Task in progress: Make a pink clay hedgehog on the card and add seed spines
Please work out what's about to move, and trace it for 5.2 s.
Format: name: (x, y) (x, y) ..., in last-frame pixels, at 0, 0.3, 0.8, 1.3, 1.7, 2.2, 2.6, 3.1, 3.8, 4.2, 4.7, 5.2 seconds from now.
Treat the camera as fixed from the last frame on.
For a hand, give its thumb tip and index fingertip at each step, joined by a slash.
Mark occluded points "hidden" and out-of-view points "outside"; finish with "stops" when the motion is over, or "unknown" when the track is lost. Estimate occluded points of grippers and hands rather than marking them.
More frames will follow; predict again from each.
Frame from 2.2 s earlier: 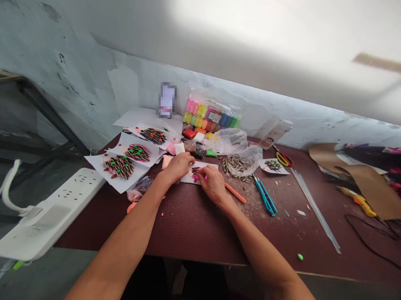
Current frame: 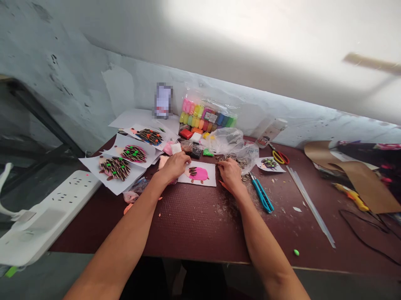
sunflower seed: hidden hidden (208, 162) (200, 167) (194, 172) (193, 172) (192, 173) (193, 173) (193, 174) hidden hidden hidden
right hand: (219, 165)/(216, 165) (221, 162)/(218, 164) (212, 163)/(207, 161) (201, 167)/(199, 167) (197, 173)/(192, 174) (194, 174)/(192, 175) (193, 174)/(191, 176) (193, 175)/(191, 177) (195, 174)/(194, 176) (218, 164)/(215, 166) (221, 165)/(218, 164) (217, 162)/(216, 162)

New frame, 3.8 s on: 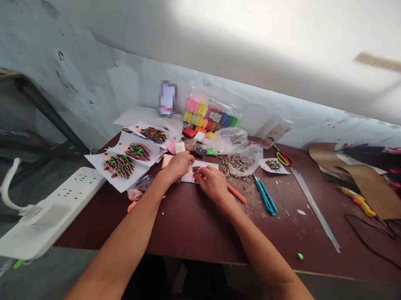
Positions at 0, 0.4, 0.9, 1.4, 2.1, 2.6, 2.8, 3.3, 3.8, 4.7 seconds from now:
right hand: (198, 174)/(197, 175) (222, 165)/(218, 166) (224, 165)/(222, 164) (221, 162)/(220, 162) (205, 169)/(202, 170) (197, 174)/(196, 177) (197, 175)/(195, 177) (197, 175)/(196, 178) (197, 175)/(197, 178) (220, 163)/(216, 164)

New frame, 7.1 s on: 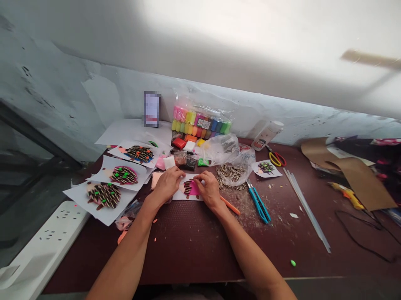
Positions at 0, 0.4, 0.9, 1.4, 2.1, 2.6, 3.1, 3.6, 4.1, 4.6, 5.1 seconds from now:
sunflower seed: hidden hidden hidden hidden hidden hidden hidden (204, 172) (195, 181) stops
right hand: (195, 178)/(192, 180) (195, 178)/(192, 180) (195, 179)/(191, 181) (194, 179)/(191, 182) (200, 175)/(196, 175) (220, 172)/(217, 171) (217, 170)/(216, 171) (207, 173)/(203, 173) (199, 182)/(195, 182) stops

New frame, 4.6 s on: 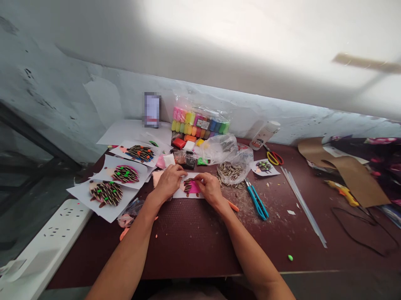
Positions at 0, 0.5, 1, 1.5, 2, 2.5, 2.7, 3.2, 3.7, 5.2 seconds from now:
left hand: (181, 175)/(188, 176) (179, 176)/(190, 177) (179, 178)/(190, 178) (179, 177)/(190, 177) (179, 177)/(190, 176) (178, 175)/(187, 174) (178, 175)/(184, 173) (179, 171)/(186, 169) (183, 167)/(187, 164) (183, 170)/(188, 171)
right hand: (197, 181)/(193, 180) (196, 180)/(192, 180) (195, 180)/(191, 181) (198, 180)/(195, 179) (216, 174)/(212, 174) (219, 177)/(216, 176) (217, 176)/(216, 176) (217, 175)/(217, 174) (217, 173)/(215, 173) (198, 178)/(196, 179)

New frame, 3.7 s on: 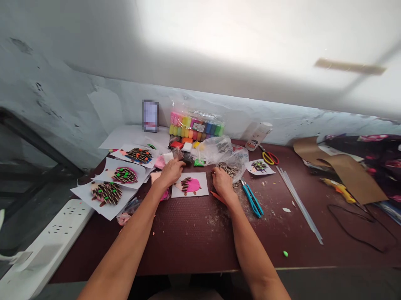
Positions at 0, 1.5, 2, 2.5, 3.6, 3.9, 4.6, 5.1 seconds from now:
right hand: (213, 173)/(212, 173) (195, 178)/(193, 179) (193, 178)/(191, 179) (193, 178)/(191, 180) (215, 174)/(212, 175) (217, 176)/(215, 177) (216, 177)/(216, 178) (199, 178)/(198, 179)

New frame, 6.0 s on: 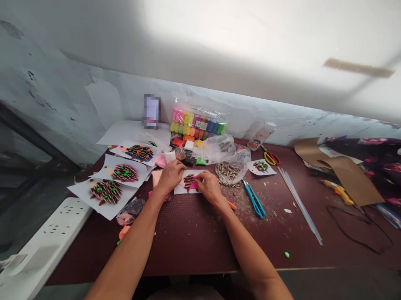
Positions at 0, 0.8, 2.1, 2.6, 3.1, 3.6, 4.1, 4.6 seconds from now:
sunflower seed: hidden hidden hidden hidden (202, 169) (198, 175) (196, 175) (195, 175)
right hand: (196, 180)/(194, 180) (195, 179)/(193, 181) (220, 175)/(218, 176) (216, 172)/(213, 172) (205, 171)/(201, 171) (201, 176)/(197, 176) stops

